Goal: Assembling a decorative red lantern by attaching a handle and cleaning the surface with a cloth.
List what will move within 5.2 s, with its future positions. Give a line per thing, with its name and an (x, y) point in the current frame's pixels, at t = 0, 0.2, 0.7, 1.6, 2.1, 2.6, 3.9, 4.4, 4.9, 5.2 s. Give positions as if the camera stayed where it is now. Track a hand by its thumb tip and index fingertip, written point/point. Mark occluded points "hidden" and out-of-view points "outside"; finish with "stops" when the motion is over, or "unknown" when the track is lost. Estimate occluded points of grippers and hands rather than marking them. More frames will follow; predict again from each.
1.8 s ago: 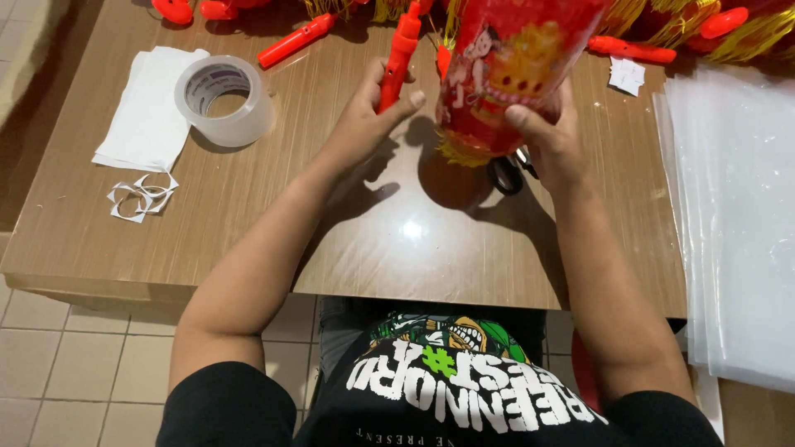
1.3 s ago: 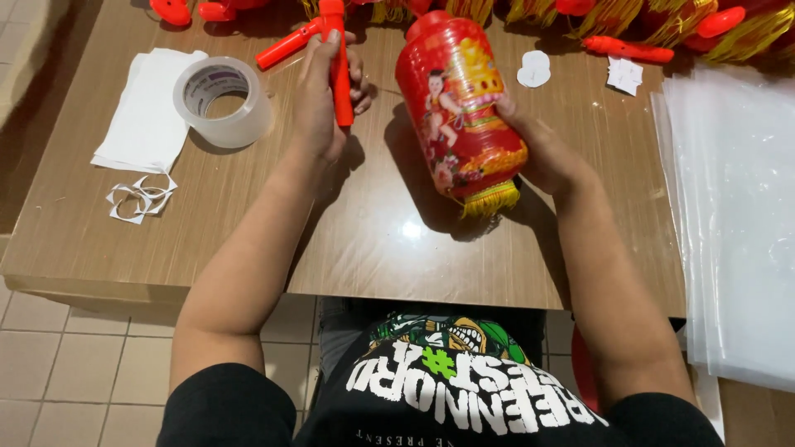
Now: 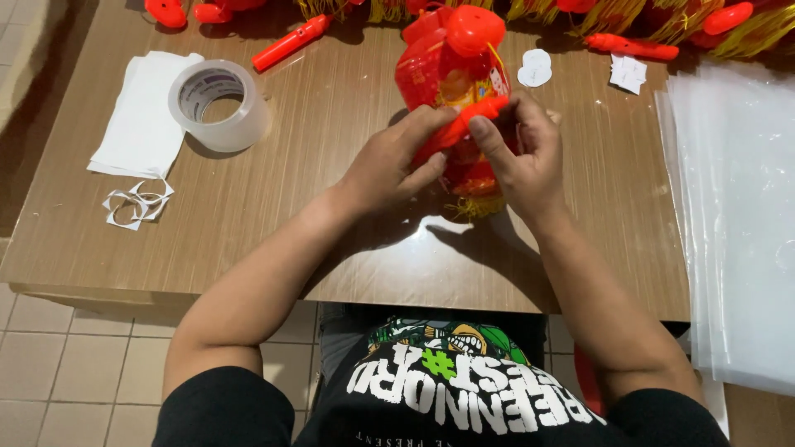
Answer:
red plastic handle tube: (445, 134) (460, 132) (464, 145) (463, 121) (465, 112) (467, 116) (471, 110) (464, 118) stops
small red handle cap: (494, 106) (505, 116) (514, 123) (530, 105) (532, 101) (534, 102) (533, 101) (526, 104) (524, 108) (518, 109)
left hand: (444, 154)/(454, 112) (447, 154)/(463, 121) (455, 152)/(468, 150) (440, 147)/(433, 121) (430, 115)/(422, 122) (435, 139)/(425, 123) (424, 109)/(415, 123) (446, 135)/(442, 117) (449, 144)/(442, 110) (451, 142)/(446, 117)
right hand: (478, 120)/(479, 121) (487, 113)/(484, 135) (504, 115)/(503, 147) (547, 79)/(543, 129) (550, 83)/(536, 124) (558, 76)/(548, 127) (553, 78)/(543, 136) (548, 79)/(531, 129) (544, 85)/(526, 128) (539, 86)/(523, 129)

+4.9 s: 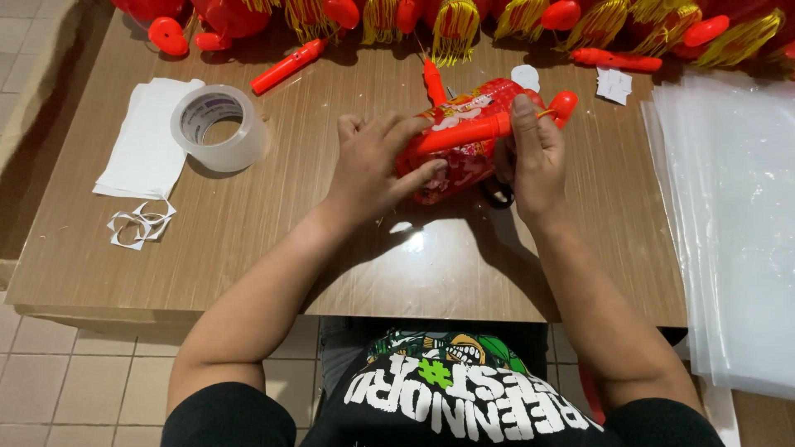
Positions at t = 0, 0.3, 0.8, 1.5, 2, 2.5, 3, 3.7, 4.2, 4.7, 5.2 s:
red plastic handle tube: (452, 137) (450, 137) (409, 86) (409, 98) (434, 49) (440, 48) (418, 69) (421, 75) (397, 60) (377, 82) (386, 93)
small red handle cap: (506, 123) (500, 125) (512, 131) (516, 210) stops
blue AA battery: hidden hidden (441, 48) (451, 59) (478, 47) (506, 35) (526, 26) (490, 100) (481, 111) (660, 67) (648, 95)
blue AA battery: hidden hidden hidden hidden hidden hidden hidden hidden (462, 90) (616, 76) (614, 105)
left hand: (436, 159)/(428, 127) (437, 157)/(431, 134) (385, 96)/(405, 119) (405, 118)/(402, 106) (430, 68)/(416, 48) (423, 57)/(410, 58) (397, 79)/(387, 74) (409, 82)/(395, 25) (390, 68)/(360, 12) (354, 82)/(335, 60) (367, 91)/(347, 68)
right hand: (523, 101)/(510, 142) (519, 102)/(506, 143) (522, 96)/(525, 151) (488, 109)/(479, 116) (488, 19)/(490, 29) (511, 17)/(512, 34) (529, 38)/(541, 30) (492, 63)/(476, 77) (472, 79)/(466, 88) (627, 49)/(638, 58) (620, 84)/(632, 87)

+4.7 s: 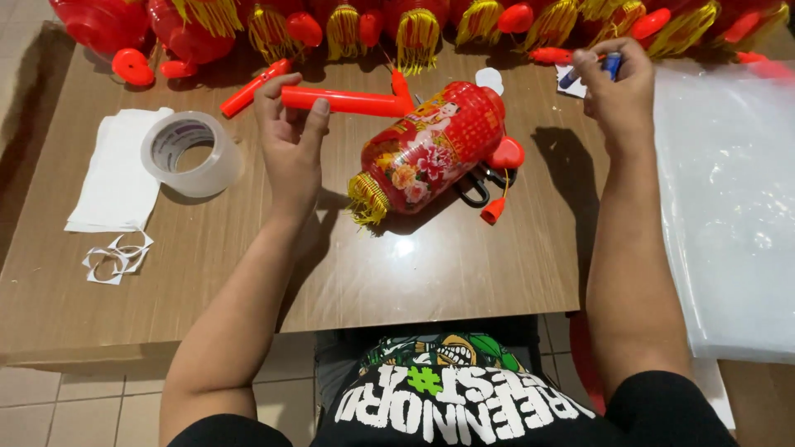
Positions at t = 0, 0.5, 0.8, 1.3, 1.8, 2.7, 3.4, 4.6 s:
red lantern with gold tassel: (432, 147) (432, 147) (432, 147) (432, 147) (432, 147) (432, 147) (432, 147) (373, 116)
red plastic handle tube: (343, 102) (353, 112) (352, 113) (360, 118) (364, 120) (359, 108) (373, 113) (353, 102)
small red handle cap: (493, 211) (493, 211) (493, 211) (493, 211) (493, 211) (493, 211) (482, 202) (436, 149)
blue AA battery: (611, 66) (606, 91) (620, 85) (634, 88) (606, 101) (589, 107) stops
blue AA battery: (571, 77) (575, 103) stops
left hand: (320, 104)/(299, 84) (334, 111)/(313, 91) (336, 112)/(313, 92) (343, 116)/(320, 95) (349, 120)/(326, 98) (346, 119)/(320, 115) (362, 132)/(347, 114) (344, 122)/(340, 103)
right hand: (579, 51)/(591, 58) (579, 83)/(590, 85) (595, 75)/(612, 71) (625, 98)/(631, 83) (595, 104)/(612, 98) (534, 151)/(532, 129) (486, 220)/(470, 183) (428, 161)/(431, 146)

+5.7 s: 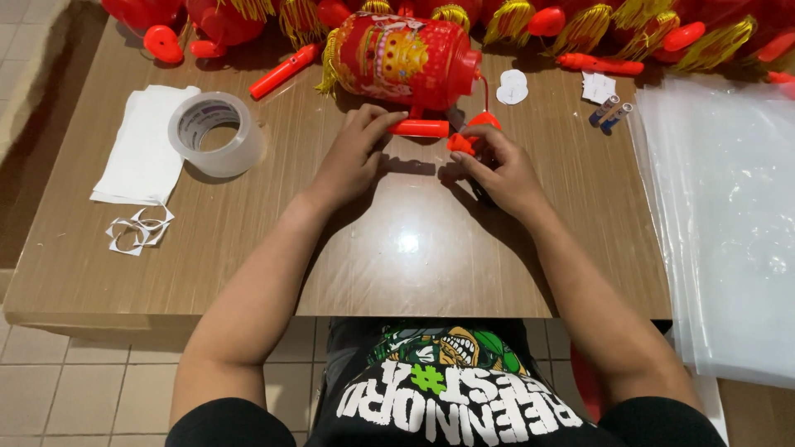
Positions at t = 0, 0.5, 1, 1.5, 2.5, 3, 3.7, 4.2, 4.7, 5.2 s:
red plastic handle tube: (407, 127) (418, 137) (418, 145) (416, 157) (414, 155) (406, 160) (415, 129) (418, 130) (416, 138) (420, 119)
small red handle cap: (462, 144) (463, 146) (463, 149) (461, 158) (455, 158) (450, 162) (458, 129) (460, 129) (459, 140) (470, 126)
left hand: (384, 145)/(406, 117) (387, 156)/(414, 128) (392, 152)/(414, 136) (397, 154)/(411, 146) (400, 154)/(411, 145) (390, 150)/(400, 154) (402, 134)/(412, 118) (407, 127)/(411, 121) (406, 133)/(412, 131) (395, 114)/(398, 104)
right hand: (455, 158)/(461, 137) (457, 162)/(460, 135) (459, 164)/(459, 138) (461, 169)/(457, 146) (454, 171)/(450, 149) (447, 172)/(445, 153) (451, 143)/(452, 115) (451, 142)/(452, 117) (450, 154)/(450, 131) (459, 141)/(461, 117)

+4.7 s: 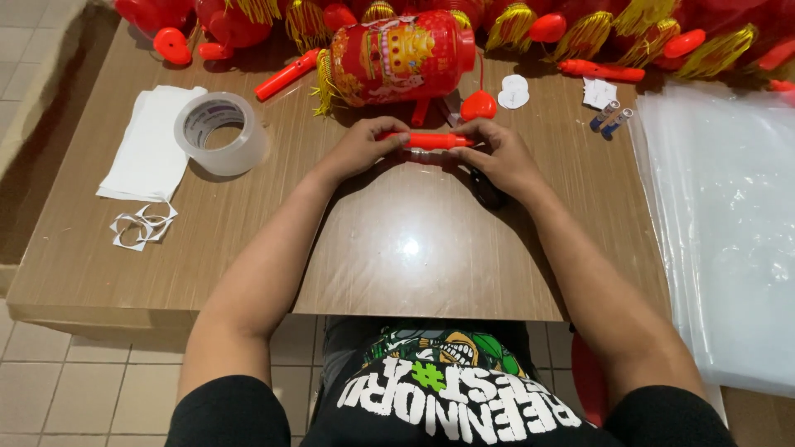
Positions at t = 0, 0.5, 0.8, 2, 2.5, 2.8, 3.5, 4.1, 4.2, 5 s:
red lantern with gold tassel: (397, 57) (397, 57) (397, 57) (397, 57) (397, 57) (397, 57) (397, 57) (397, 57) (397, 57) (389, 90)
red plastic handle tube: (417, 140) (422, 121) (423, 124) (425, 123) (425, 126) (424, 126) (423, 127) (425, 128) (428, 128) (474, 265)
small red handle cap: (460, 142) (470, 128) (472, 131) (473, 130) (473, 131) (472, 132) (472, 133) (473, 133) (475, 133) (488, 210)
left hand: (408, 135)/(414, 133) (397, 116)/(400, 106) (390, 118)/(398, 115) (393, 119)/(395, 109) (394, 120)/(395, 117) (392, 111)/(396, 116) (397, 113)/(403, 120) (398, 127)/(400, 120) (401, 127)/(403, 119) (397, 153)/(379, 70)
right hand: (451, 156)/(452, 133) (459, 143)/(462, 120) (462, 143)/(464, 120) (461, 145)/(465, 120) (461, 146)/(465, 121) (455, 149)/(461, 124) (461, 148)/(465, 121) (463, 147)/(465, 125) (465, 146)/(466, 125) (482, 232)/(473, 217)

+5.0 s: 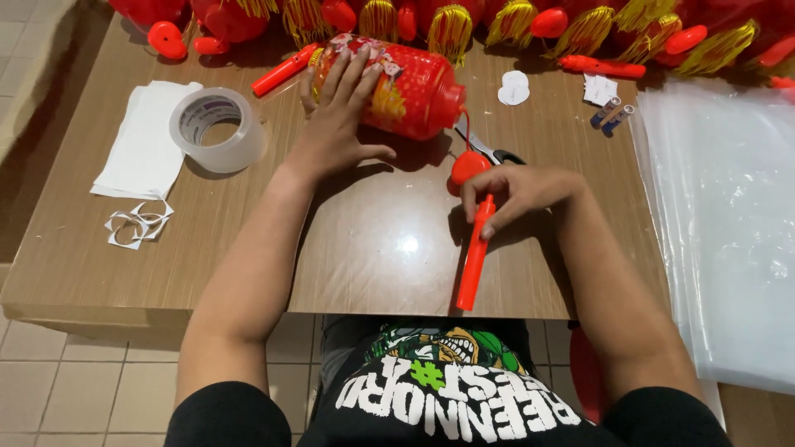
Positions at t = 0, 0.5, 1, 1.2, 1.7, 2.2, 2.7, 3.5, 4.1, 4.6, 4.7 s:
red lantern with gold tassel: (388, 87) (389, 86) (385, 152) (371, 179) (407, 159) (403, 160) (403, 160) (403, 160) (403, 160) (422, 155) (429, 153)
red plastic handle tube: (473, 263) (437, 212) (459, 211) (460, 211) (462, 211) (465, 213) (465, 213) (465, 213) (465, 213) hidden hidden
small red handle cap: (487, 209) (477, 175) (472, 164) (469, 161) (470, 167) (472, 171) (472, 171) (472, 171) hidden hidden hidden
white cloth: (142, 140) (142, 140) (142, 140) (142, 140) (142, 140) (142, 140) (159, 131) (257, 63) (460, 154) (448, 113) (458, 115)
left hand: (395, 150)/(377, 66) (394, 136)/(367, 59) (412, 142)/(371, 106) (398, 148)/(358, 134) (408, 121)/(373, 116) (204, 44)/(212, 65) (151, 134)/(124, 136) (261, 75)/(247, 64) (436, 181)/(447, 179) (450, 157)/(462, 128) (453, 167)/(466, 135)
right hand: (482, 231)/(472, 215) (458, 187)/(466, 181) (453, 163)/(460, 150) (451, 165)/(454, 145) (451, 165)/(459, 124) (466, 137)/(474, 128) (462, 133)/(471, 122) (447, 139)/(460, 122) (466, 146)/(457, 126) (458, 194)/(493, 152) (441, 224)/(494, 158)

